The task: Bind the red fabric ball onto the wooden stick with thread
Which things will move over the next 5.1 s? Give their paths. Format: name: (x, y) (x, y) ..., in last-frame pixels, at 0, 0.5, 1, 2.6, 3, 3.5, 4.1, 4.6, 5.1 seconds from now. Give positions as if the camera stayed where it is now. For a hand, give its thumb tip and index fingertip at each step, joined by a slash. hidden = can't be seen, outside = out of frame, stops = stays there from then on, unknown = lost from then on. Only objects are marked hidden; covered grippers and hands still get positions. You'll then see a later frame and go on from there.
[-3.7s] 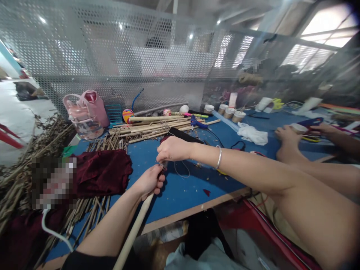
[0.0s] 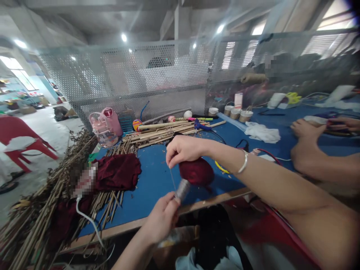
wooden stick with red fabric ball: (183, 191) (152, 173) (162, 171) (162, 173) (165, 175) (165, 186) (167, 192) (172, 193) (144, 177)
thin grey thread: (172, 178) (164, 180) (182, 161) (181, 166) (181, 169) hidden hidden hidden hidden
left hand: (179, 197)/(177, 206) (155, 181)/(156, 184) (164, 181)/(164, 180) (162, 186)/(161, 180) (165, 186)/(164, 182) (166, 189)/(168, 193) (169, 196)/(171, 200) (172, 197)/(172, 207) (146, 190)/(152, 196)
right hand: (171, 167)/(171, 168) (172, 183)/(171, 188) (169, 188)/(169, 194) (170, 192)/(170, 197) (171, 188)/(172, 194) (168, 177)/(169, 180) (165, 184)/(166, 188) (167, 184)/(168, 187) unknown

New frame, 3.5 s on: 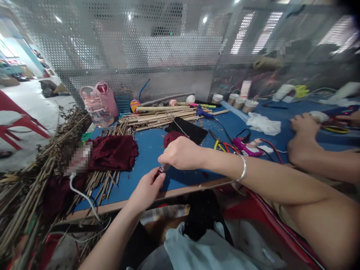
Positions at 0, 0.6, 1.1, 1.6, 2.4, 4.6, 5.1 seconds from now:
wooden stick with red fabric ball: (163, 169) (165, 175) (170, 176) (142, 158) (160, 153) hidden hidden
thin grey thread: hidden hidden hidden hidden hidden (155, 144) (161, 101)
left hand: (165, 172)/(166, 176) (167, 179)/(168, 182) (170, 180)/(169, 188) (145, 171)/(150, 178) (157, 170)/(157, 165) unknown
right hand: (167, 161)/(168, 164) (164, 167)/(165, 171) (166, 167)/(166, 171) unknown

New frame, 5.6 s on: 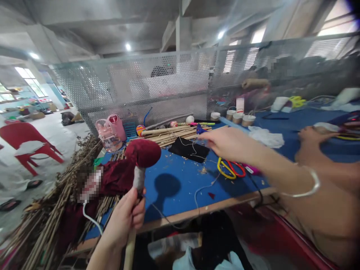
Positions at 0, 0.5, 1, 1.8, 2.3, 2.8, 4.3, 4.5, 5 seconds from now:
wooden stick with red fabric ball: (139, 178) (149, 172) (158, 176) (222, 205) (179, 178) (199, 160) (170, 162) (171, 163) (167, 173)
thin grey thread: (170, 159) (184, 208) (189, 222) (211, 199) (222, 200) hidden (175, 178) (171, 185) (215, 197)
left hand: (132, 192)/(141, 195) (147, 178)/(155, 185) (157, 187)/(158, 194) (215, 213)/(206, 223) (174, 184)/(161, 184) (190, 175)/(183, 172) (162, 173)/(159, 170) (164, 174)/(161, 170) (164, 181)/(161, 178)

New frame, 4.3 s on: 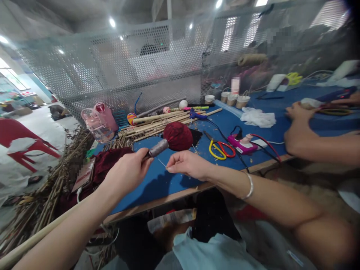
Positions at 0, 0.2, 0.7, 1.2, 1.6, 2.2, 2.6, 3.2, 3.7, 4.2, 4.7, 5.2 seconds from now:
wooden stick with red fabric ball: (159, 148) (160, 149) (157, 159) (159, 162) (165, 167) (167, 173) (156, 164) (162, 179) (140, 156) (173, 189) (178, 189) (166, 160)
thin grey thread: (162, 163) (159, 169) (198, 177) (197, 176) (182, 167) (164, 150) (173, 148) (187, 144) (178, 132) (175, 159) (170, 172) (172, 143)
left hand: (151, 159)/(148, 157) (153, 160)/(150, 157) (153, 167)/(151, 164) (154, 169)/(149, 166) (155, 176)/(150, 174) (152, 181)/(149, 178) (142, 175)/(142, 166) (143, 184)/(143, 177) (132, 165)/(129, 164) (157, 196)/(156, 197) (163, 196)/(161, 196) (157, 172)/(156, 164)
right hand: (167, 171)/(168, 171) (164, 173)/(167, 177) (155, 153)/(155, 157) (153, 154)/(154, 156) (158, 160)/(160, 157) (167, 140)/(166, 140) unknown

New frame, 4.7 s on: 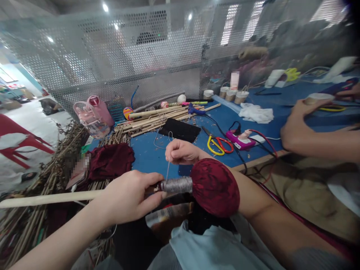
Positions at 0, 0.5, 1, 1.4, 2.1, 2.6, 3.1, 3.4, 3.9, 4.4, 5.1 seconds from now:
wooden stick with red fabric ball: (177, 185) (164, 156) (157, 153) (160, 160) (170, 170) (159, 152) (158, 143) (148, 145) stops
thin grey thread: (168, 168) (170, 138) (158, 139) (157, 138) (157, 143) (157, 132) (188, 170) (186, 167) (177, 161) (170, 159) (174, 163)
left hand: (160, 193)/(159, 192) (155, 168)/(154, 160) (148, 163)/(147, 158) (149, 168)/(149, 161) (153, 162)/(158, 161) (147, 143)/(153, 141) (164, 146)/(152, 132) (154, 147)/(149, 139) (152, 144)/(153, 146) (151, 145)/(150, 145) (151, 145)/(151, 144)
right hand: (171, 156)/(169, 160) (158, 164)/(158, 166) (163, 159)/(162, 162) (160, 155)/(159, 157) (161, 160)/(167, 165) (153, 142)/(158, 149) (159, 135)/(159, 144) (153, 141)/(153, 145) (152, 143)/(154, 146) (148, 143)/(148, 147) (152, 143)/(152, 147)

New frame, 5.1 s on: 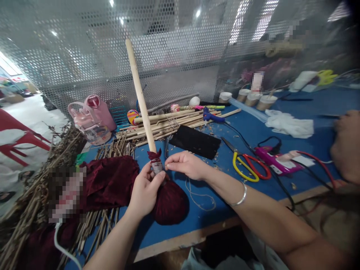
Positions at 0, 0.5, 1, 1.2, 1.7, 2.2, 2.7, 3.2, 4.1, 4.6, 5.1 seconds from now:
wooden stick with red fabric ball: (157, 167) (159, 170) (159, 169) (161, 169) (159, 170) (164, 174) (168, 176) (164, 163) (159, 171) (156, 165) (162, 168)
thin grey thread: (197, 199) (198, 205) (197, 202) (198, 203) (197, 202) (200, 207) (200, 207) (200, 207) (200, 207) (196, 203) (197, 203)
left hand: (166, 171)/(163, 166) (169, 174)/(166, 168) (170, 175)/(167, 168) (169, 175)/(160, 164) (167, 174)/(159, 165) (171, 180)/(162, 175) (168, 181)/(167, 169) (170, 173)/(163, 157) (169, 182)/(165, 163) (164, 170)/(155, 165) (170, 170)/(161, 164)
right hand: (166, 168)/(165, 170) (169, 168)/(167, 171) (169, 167)/(167, 170) (170, 165)/(169, 168) (169, 169)/(167, 170) (168, 170)/(164, 167) (171, 170)/(161, 161) (166, 163)/(160, 156) (159, 167)/(157, 163) (162, 165)/(161, 169) (169, 166)/(168, 171)

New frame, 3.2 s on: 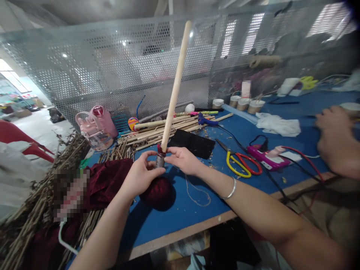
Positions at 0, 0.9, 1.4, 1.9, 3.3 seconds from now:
wooden stick with red fabric ball: (160, 160) (156, 167) (153, 161) (158, 164) (160, 169)
left hand: (166, 168)/(160, 156) (165, 175)/(162, 160) (160, 165)/(153, 162) (165, 165)/(158, 161) (163, 168)/(160, 162)
right hand: (163, 160)/(157, 154) (156, 163)/(154, 161) (158, 160)/(158, 165) (165, 162)/(164, 167) (164, 162)/(166, 163)

